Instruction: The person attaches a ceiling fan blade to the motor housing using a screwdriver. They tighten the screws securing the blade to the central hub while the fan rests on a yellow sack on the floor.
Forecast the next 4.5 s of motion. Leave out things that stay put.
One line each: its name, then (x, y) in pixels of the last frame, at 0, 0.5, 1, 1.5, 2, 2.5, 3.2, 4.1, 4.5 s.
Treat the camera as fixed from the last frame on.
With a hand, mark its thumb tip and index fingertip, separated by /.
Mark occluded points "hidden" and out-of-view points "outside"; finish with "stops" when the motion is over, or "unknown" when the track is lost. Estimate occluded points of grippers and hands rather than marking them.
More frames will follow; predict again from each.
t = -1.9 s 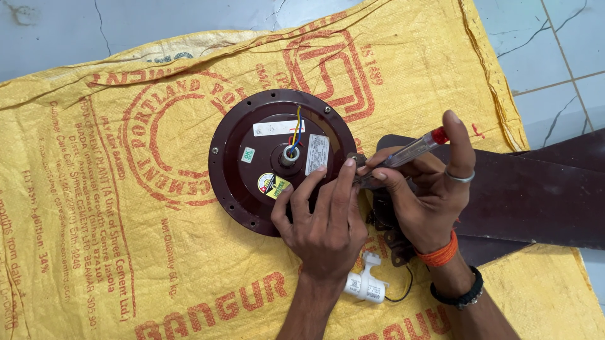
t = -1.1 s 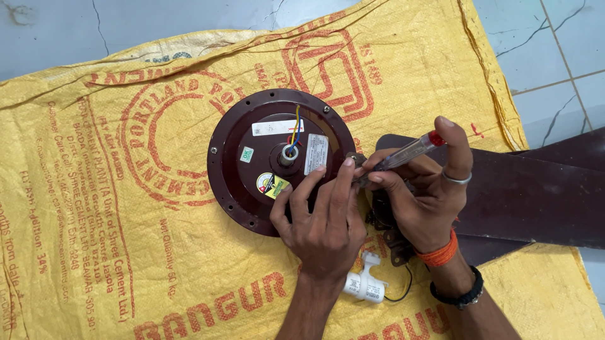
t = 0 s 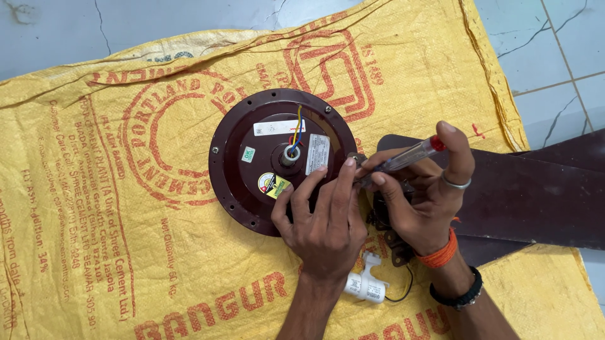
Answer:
clear screwdriver with red cap: (402, 160) (400, 160) (399, 167) (397, 167) (399, 167) (402, 162) (408, 164) (402, 169) (400, 173)
left hand: (354, 182)/(349, 162) (352, 180)/(349, 160) (353, 182)/(348, 160) (349, 182)/(348, 160) (351, 182)/(348, 160) (352, 182)/(348, 160) (354, 183)/(348, 160) (334, 197)/(344, 161) (333, 189)/(341, 159)
right hand: (376, 173)/(440, 127) (375, 174)/(440, 128) (371, 178)/(436, 139) (372, 177)/(431, 142) (374, 178)/(437, 137) (378, 172)/(435, 135) (383, 169)/(442, 143) (381, 175)/(432, 138) (386, 175)/(430, 144)

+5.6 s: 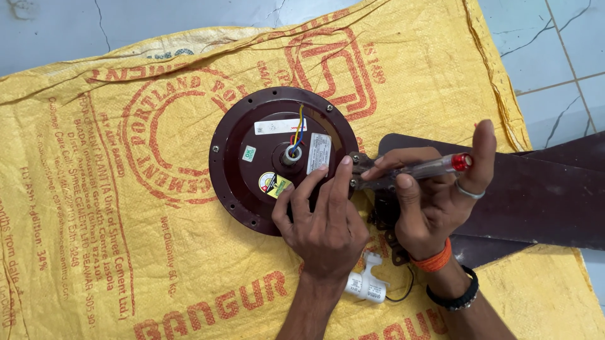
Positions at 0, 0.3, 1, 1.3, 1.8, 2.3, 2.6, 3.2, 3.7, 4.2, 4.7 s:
clear screwdriver with red cap: (417, 172) (414, 174) (404, 180) (401, 178) (401, 176) (408, 165) (415, 169) (404, 177) (405, 180) (406, 173) (405, 174)
right hand: (402, 172)/(485, 136) (400, 178)/(467, 145) (390, 176)/(442, 157) (382, 176)/(438, 154) (380, 176)/(437, 148) (388, 167)/(451, 133) (381, 169)/(458, 144) (376, 179)/(436, 149) (369, 183)/(448, 152) (378, 177)/(444, 147) (367, 180)/(446, 144)

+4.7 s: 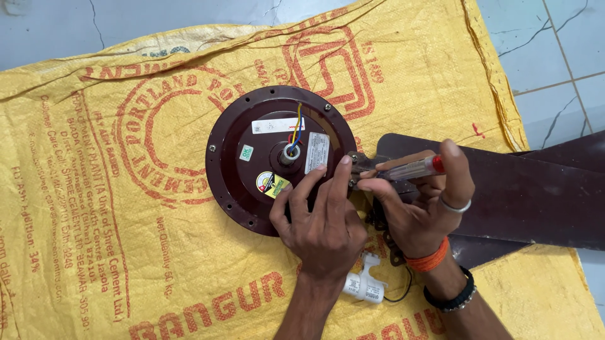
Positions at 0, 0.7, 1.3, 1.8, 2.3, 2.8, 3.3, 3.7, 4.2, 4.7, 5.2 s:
clear screwdriver with red cap: (401, 173) (411, 156) (395, 172) (419, 165) (412, 171) (409, 171) (406, 170) stops
right hand: (364, 180)/(441, 143) (378, 166)/(448, 124) (371, 180)/(420, 137) (402, 167)/(470, 131) (396, 173)/(456, 142) (390, 174)/(449, 143) (384, 174)/(458, 139) (384, 173)/(450, 139) (386, 175)/(448, 142) (379, 172)/(439, 142) (385, 173)/(442, 141)

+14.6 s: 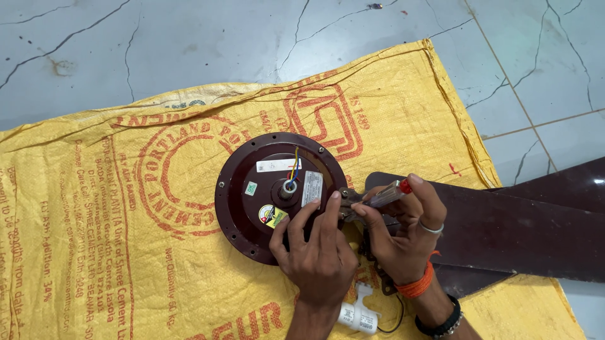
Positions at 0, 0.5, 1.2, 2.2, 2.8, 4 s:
clear screwdriver with red cap: (381, 198) (363, 205) (386, 198) (381, 199) (380, 200) (381, 193)
right hand: (362, 207)/(409, 178) (348, 215)/(383, 190) (375, 203)/(417, 175) (367, 206)/(412, 175) (367, 208)/(404, 167) (360, 206)/(362, 185)

